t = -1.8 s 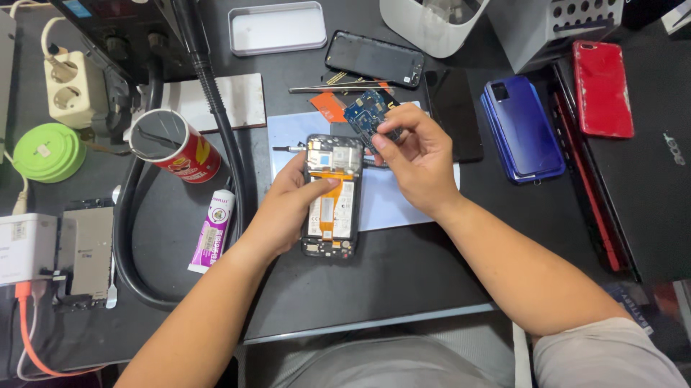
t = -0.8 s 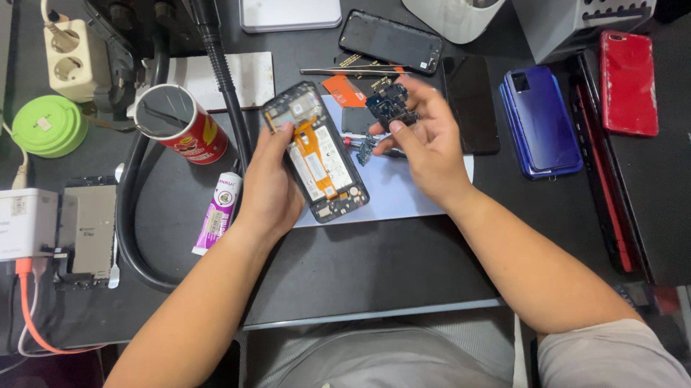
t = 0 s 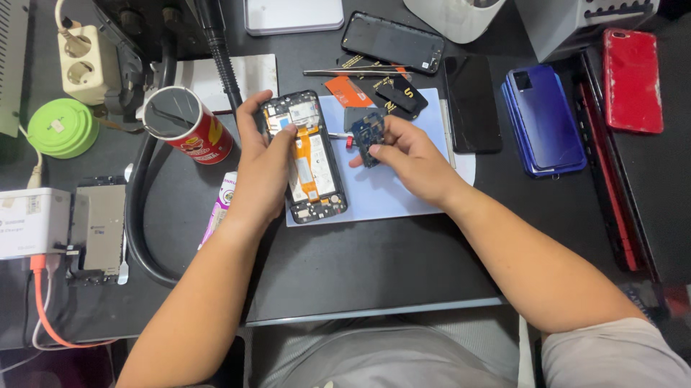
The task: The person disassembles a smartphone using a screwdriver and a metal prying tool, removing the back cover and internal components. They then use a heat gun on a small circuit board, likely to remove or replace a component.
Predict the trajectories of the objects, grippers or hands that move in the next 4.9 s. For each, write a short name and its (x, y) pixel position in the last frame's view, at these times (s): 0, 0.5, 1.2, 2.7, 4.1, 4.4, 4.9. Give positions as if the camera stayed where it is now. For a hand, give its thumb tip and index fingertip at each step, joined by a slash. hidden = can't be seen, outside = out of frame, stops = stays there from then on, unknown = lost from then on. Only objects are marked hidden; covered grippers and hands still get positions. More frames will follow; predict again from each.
opened phone chassis with battery and orange flex cable: (306, 157) (298, 161) (294, 160) (268, 148) (307, 167) (312, 165) (316, 164)
small blue circuit board: (368, 136) (376, 128) (363, 144) (371, 93) (383, 127) (377, 118) (378, 111)
silver screwdriver with red cap: (333, 136) (333, 136) (334, 131) (347, 88) (354, 117) (347, 110) (340, 101)
left hand: (293, 128)/(270, 91) (290, 130)/(271, 95) (300, 135)/(264, 92) (285, 135)/(236, 86) (334, 161)/(284, 96) (335, 160)/(290, 99) (338, 162)/(300, 105)
right hand: (372, 148)/(361, 139) (380, 144)/(367, 133) (367, 153)/(355, 149) (372, 109)/(382, 90) (370, 140)/(385, 116) (375, 129)/(385, 107) (377, 125)/(390, 104)

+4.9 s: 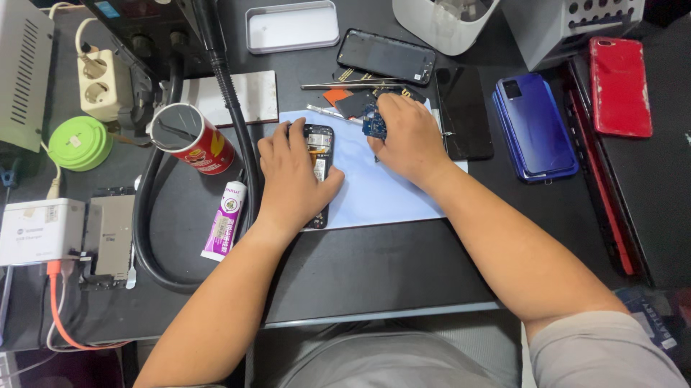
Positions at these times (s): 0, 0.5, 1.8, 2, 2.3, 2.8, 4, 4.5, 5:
opened phone chassis with battery and orange flex cable: (315, 175) (313, 164) (309, 148) (315, 149) (328, 139) (335, 128) stops
small blue circuit board: (374, 124) (373, 124) (376, 130) (368, 149) (355, 163) (348, 160) (336, 147) (334, 142) (351, 164)
silver screwdriver with red cap: (335, 115) (334, 110) (339, 110) (339, 108) hidden hidden (371, 122) stops
left hand: (336, 172)/(299, 120) (332, 160)/(297, 115) (333, 167)/(290, 117) (321, 157)/(290, 115) (312, 155)/(298, 122) (355, 167)/(347, 145) (330, 151)/(317, 143) (327, 153)/(309, 138) (333, 169)/(313, 145)
right hand: (373, 137)/(384, 118) (375, 136)/(384, 119) (364, 138)/(381, 121) (347, 166)/(366, 134) (336, 191)/(352, 144) (347, 177)/(350, 137) (330, 304)/(323, 286) (349, 168)/(355, 139) (359, 172)/(359, 158)

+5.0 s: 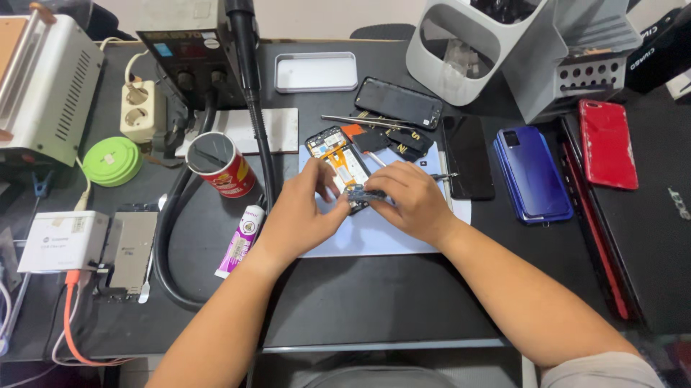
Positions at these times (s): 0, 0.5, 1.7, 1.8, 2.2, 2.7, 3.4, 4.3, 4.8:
small blue circuit board: (364, 195) (368, 189) (349, 197) (348, 199) (347, 203) (349, 208) (350, 210) (346, 213) (343, 211)
black heat gun wand with hose: (244, 40) (244, 40) (244, 40) (244, 40) (244, 40) (244, 21) (250, 20) (249, 26) outside
left hand: (347, 198)/(330, 176) (344, 208)/(343, 194) (340, 209)/(333, 190) (338, 210)/(336, 189) (308, 162)/(286, 131) (267, 74)/(250, 44) (267, 63)/(250, 54) (261, 51)/(240, 51) (283, 39)/(262, 32)
right hand: (370, 203)/(371, 190) (368, 196)/(374, 185) (359, 219)/(361, 200) (359, 221)/(363, 202) (358, 227)/(368, 212) (361, 232)/(365, 214) (359, 233)/(363, 215) (360, 236)/(359, 217) (362, 227)/(364, 205)

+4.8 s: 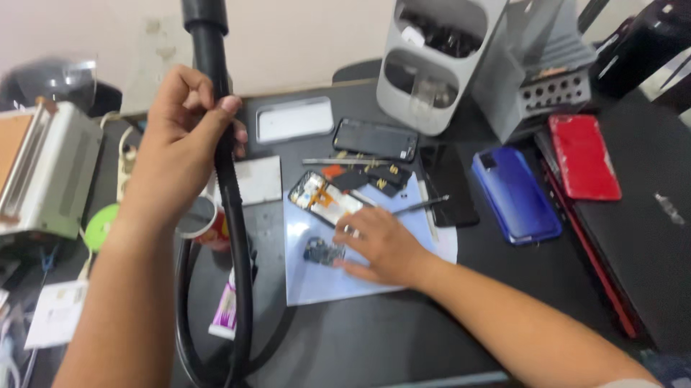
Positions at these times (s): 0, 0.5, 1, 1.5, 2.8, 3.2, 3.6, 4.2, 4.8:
small blue circuit board: (323, 252) (323, 252) (323, 252) (323, 252) (323, 252) (319, 258) (336, 271) stops
black heat gun wand with hose: (212, 59) (267, 203) (233, 224) (268, 240) (149, 240) (196, 239) (234, 263) (219, 254) (207, 275)
left hand: (233, 112)/(214, 110) (251, 265)/(261, 249) (210, 287)/(194, 232) (233, 300)/(230, 251) outside/(55, 272) (151, 256)/(166, 257) (157, 247)/(185, 249) (142, 250)/(166, 253) (157, 256)/(188, 282)
right hand: (340, 268)/(339, 247) (313, 244)/(301, 225) (327, 252)/(382, 184) (284, 245)/(284, 221) (354, 182)/(350, 163) (340, 279)/(335, 261) (346, 284)/(347, 268) (349, 285)/(343, 261) (349, 284)/(341, 259)

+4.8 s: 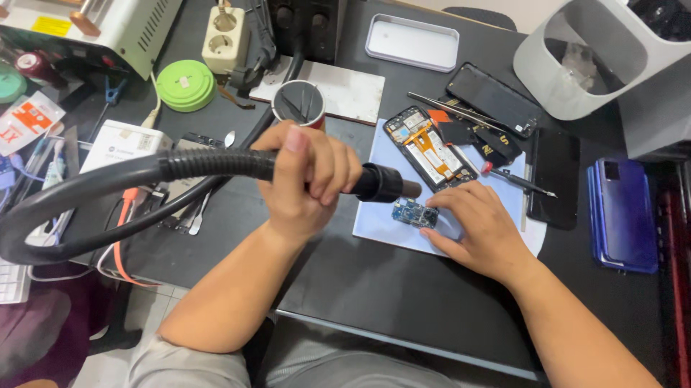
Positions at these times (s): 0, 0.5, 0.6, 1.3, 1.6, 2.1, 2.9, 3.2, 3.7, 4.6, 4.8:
small blue circuit board: (415, 213) (424, 215) (425, 217) (423, 217) (425, 220) (425, 217) (422, 219) (428, 210) (424, 210) (422, 213) (420, 217)
black heat gun wand with hose: (345, 177) (346, 178) (349, 178) (339, 179) (362, 188) (384, 174) (325, 172) (327, 178) (338, 188) (367, 196) (331, 175)
left hand: (292, 133)/(306, 175) (304, 138)/(305, 168) (306, 141)/(305, 171) (272, 131)/(284, 180) (319, 145)/(312, 184) (377, 193)/(339, 173) (253, 130)/(281, 161) (246, 132)/(278, 163) (273, 132)/(288, 170) (321, 147)/(317, 180) (268, 129)/(285, 161)
right hand: (427, 234)/(431, 206) (432, 237)/(441, 219) (433, 239)/(441, 221) (432, 239)/(439, 215) (431, 242)/(440, 203) (435, 241)/(447, 206) (439, 233)/(438, 218) (446, 222)/(445, 205) (441, 221)/(434, 205) stops

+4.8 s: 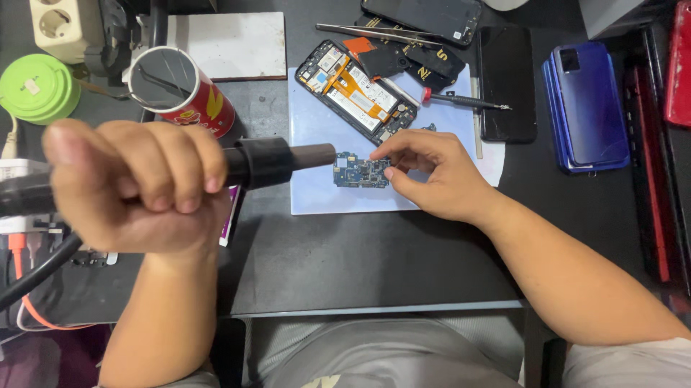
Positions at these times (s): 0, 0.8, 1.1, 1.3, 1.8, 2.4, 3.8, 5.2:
small blue circuit board: (362, 171) (365, 172) (365, 171) (367, 169) (363, 159) (367, 156) (367, 164) (366, 164)
black heat gun wand with hose: (205, 170) (259, 188) (233, 182) (227, 187) (227, 198) (233, 198) (253, 205) (274, 209)
left hand: (68, 139)/(122, 175) (178, 163)/(194, 202) (102, 166)/(151, 195) (93, 202)/(140, 216) (165, 263)/(179, 254) (166, 253)/(185, 250) (204, 234)/(216, 242) (250, 248)/(249, 252)
right hand: (389, 173)/(375, 158) (391, 172)/(377, 158) (391, 172)/(377, 152) (392, 168)/(379, 150) (394, 161)/(386, 142) (396, 160)/(389, 142) (397, 161)/(390, 155) (393, 164)/(387, 154)

